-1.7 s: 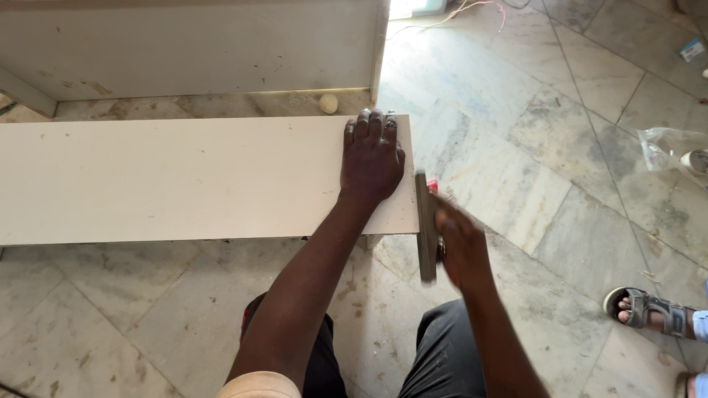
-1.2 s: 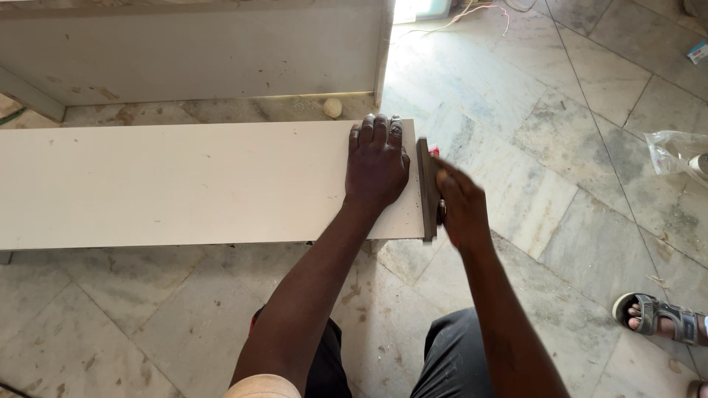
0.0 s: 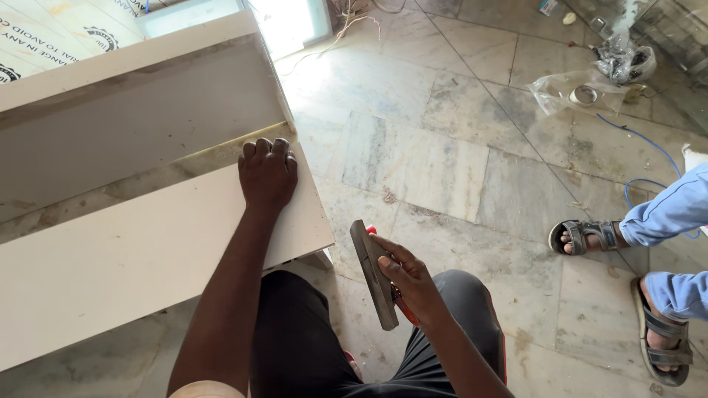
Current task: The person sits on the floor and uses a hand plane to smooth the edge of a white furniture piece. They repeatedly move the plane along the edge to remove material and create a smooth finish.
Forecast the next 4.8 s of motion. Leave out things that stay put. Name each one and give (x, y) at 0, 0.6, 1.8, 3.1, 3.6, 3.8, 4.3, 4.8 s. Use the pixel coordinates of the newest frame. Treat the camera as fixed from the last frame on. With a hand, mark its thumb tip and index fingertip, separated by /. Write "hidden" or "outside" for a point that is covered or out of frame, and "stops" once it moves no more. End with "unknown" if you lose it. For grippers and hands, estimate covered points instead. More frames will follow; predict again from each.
metal hand plane with red handles: (376, 274) (359, 256) (347, 199) (362, 240) (361, 228) (373, 273) stops
left hand: (289, 157)/(282, 145) (305, 146)/(299, 149) (296, 142)/(298, 150) stops
right hand: (382, 260)/(374, 241) (365, 239)/(356, 223) (352, 181)/(346, 170) (367, 226)/(358, 210) (370, 216)/(362, 205) (374, 255)/(366, 237) (374, 247)/(367, 230) (377, 247)/(367, 231)

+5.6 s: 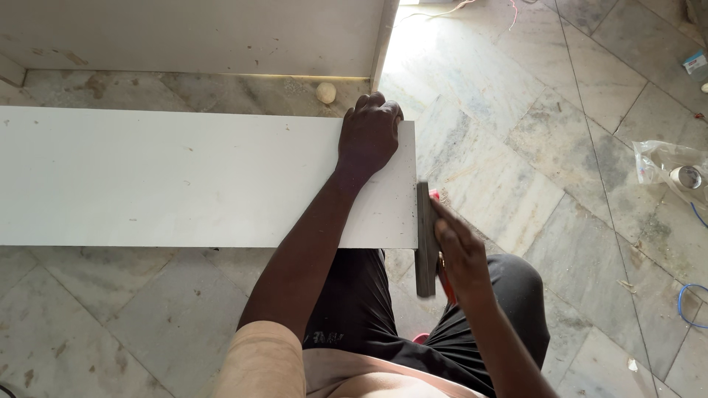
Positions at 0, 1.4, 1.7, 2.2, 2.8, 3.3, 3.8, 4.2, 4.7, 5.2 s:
metal hand plane with red handles: (427, 240) (427, 272) (425, 238) (431, 234) (437, 298) (428, 294) (426, 244) (427, 264) (424, 193) (425, 277)
left hand: (397, 117)/(397, 120) (398, 115)/(397, 119) (399, 120)/(398, 123) (409, 123)/(407, 125) (407, 122)/(404, 124) (406, 120)/(404, 123) (404, 121)/(403, 124) (405, 120)/(402, 122) (406, 119)/(403, 122) (435, 162)/(430, 152)
right hand: (443, 227)/(435, 208) (444, 260)/(436, 240) (440, 228)/(431, 208) (448, 217)/(439, 195) (451, 279)/(444, 250) (441, 279)/(434, 255) (443, 231)/(433, 213) (441, 255)/(434, 233) (438, 179)/(430, 163) (444, 260)/(425, 249)

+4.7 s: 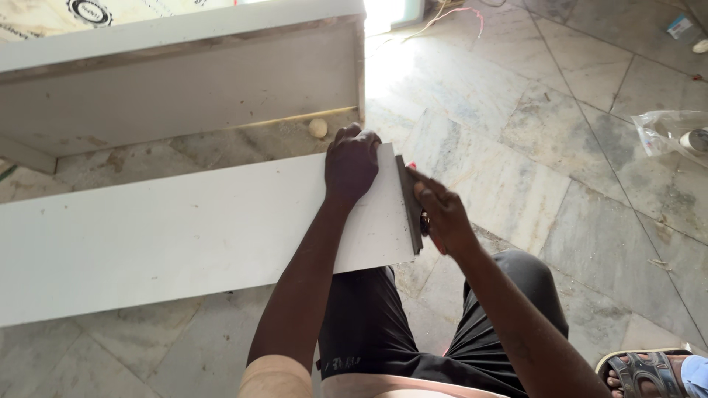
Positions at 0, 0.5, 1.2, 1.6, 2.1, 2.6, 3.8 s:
metal hand plane with red handles: (412, 205) (431, 286) (419, 292) (417, 290) (415, 298) (416, 308) (406, 267)
left hand: (377, 141)/(375, 143) (407, 176)/(401, 168) (403, 227)/(388, 217) (386, 182)/(376, 170) (498, 193)/(516, 189) (529, 232)/(528, 227) (356, 143)/(339, 144)
right hand: (420, 189)/(412, 175) (445, 266)/(426, 258) (434, 272)/(416, 263) (431, 271)/(413, 263) (427, 269)/(410, 261) (419, 264)/(407, 277) (415, 253)/(405, 234)

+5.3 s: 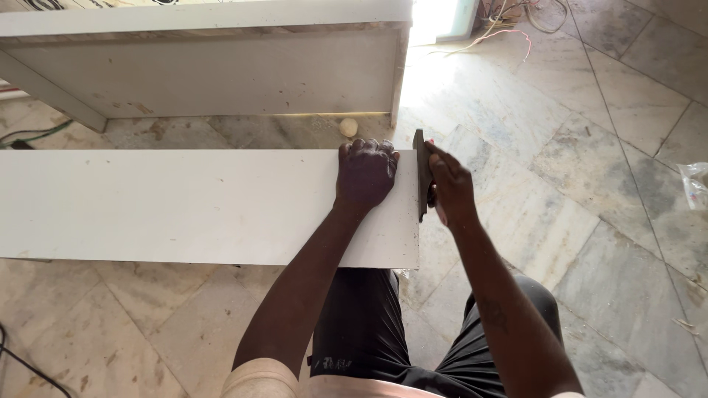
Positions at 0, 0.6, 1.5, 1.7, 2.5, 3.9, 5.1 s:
metal hand plane with red handles: (424, 177) (428, 274) (429, 297) (431, 271) (429, 209) (456, 227) (428, 268)
left hand: (396, 154)/(387, 151) (400, 152)/(390, 149) (398, 154)/(389, 150) (400, 154)/(391, 148) (398, 152)/(390, 148) (416, 190)/(415, 173) (388, 150)/(365, 141)
right hand: (435, 160)/(428, 149) (442, 264)/(437, 248) (441, 285)/(434, 263) (444, 257)/(436, 237) (445, 193)/(437, 178) (472, 213)/(454, 196) (439, 257)/(434, 234)

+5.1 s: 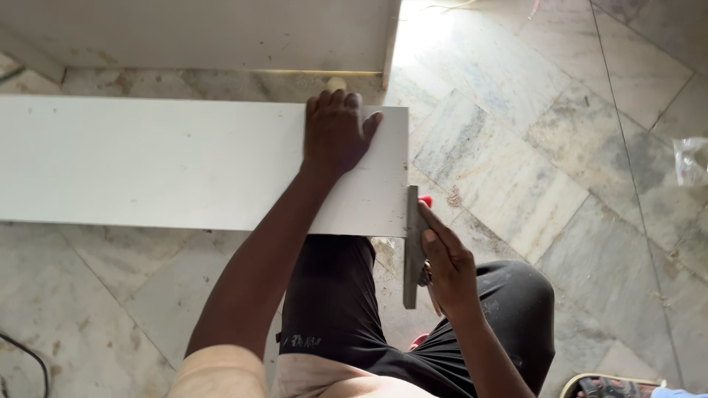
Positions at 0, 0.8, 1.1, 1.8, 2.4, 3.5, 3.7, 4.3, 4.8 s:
metal hand plane with red handles: (414, 247) (416, 198) (419, 239) (417, 201) (418, 188) (418, 176) (405, 233) (410, 160) (427, 202)
left hand: (377, 118)/(352, 107) (372, 115)/(352, 109) (375, 115)/(356, 112) (374, 115)/(356, 110) (375, 116)/(357, 113) (375, 116)/(359, 107) (375, 119)/(364, 106) (376, 118)/(364, 110) (373, 121)/(366, 112)
right hand: (426, 235)/(422, 210) (427, 186)/(427, 165) (435, 224)/(434, 203) (430, 185)/(427, 167) (430, 171)/(428, 154) (433, 162)/(426, 147) (420, 220)/(414, 200) (421, 142)/(415, 127) (447, 188)/(427, 186)

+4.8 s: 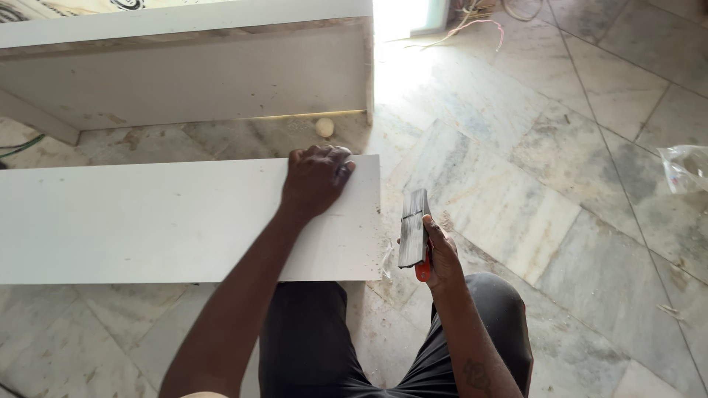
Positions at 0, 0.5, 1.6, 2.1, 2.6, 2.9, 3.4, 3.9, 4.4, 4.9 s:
metal hand plane with red handles: (414, 231) (430, 224) (433, 218) (404, 186) (406, 156) (406, 153) (406, 156) (407, 163) (407, 189) (406, 161)
left hand: (350, 163)/(344, 153) (355, 180)/(353, 167) (421, 169)/(440, 151) (388, 155)/(383, 161) (387, 154)/(388, 155) (384, 154)/(391, 150) (385, 155)/(389, 153) (389, 157)/(393, 142) stops
right hand: (430, 217)/(413, 214) (432, 240)/(434, 204) (446, 177)/(441, 153) (414, 162)/(407, 147) (412, 130)/(405, 119) (413, 127)/(407, 116) (413, 129)/(406, 117) (414, 139)/(408, 126) (414, 169)/(409, 153) (413, 135)/(407, 123)

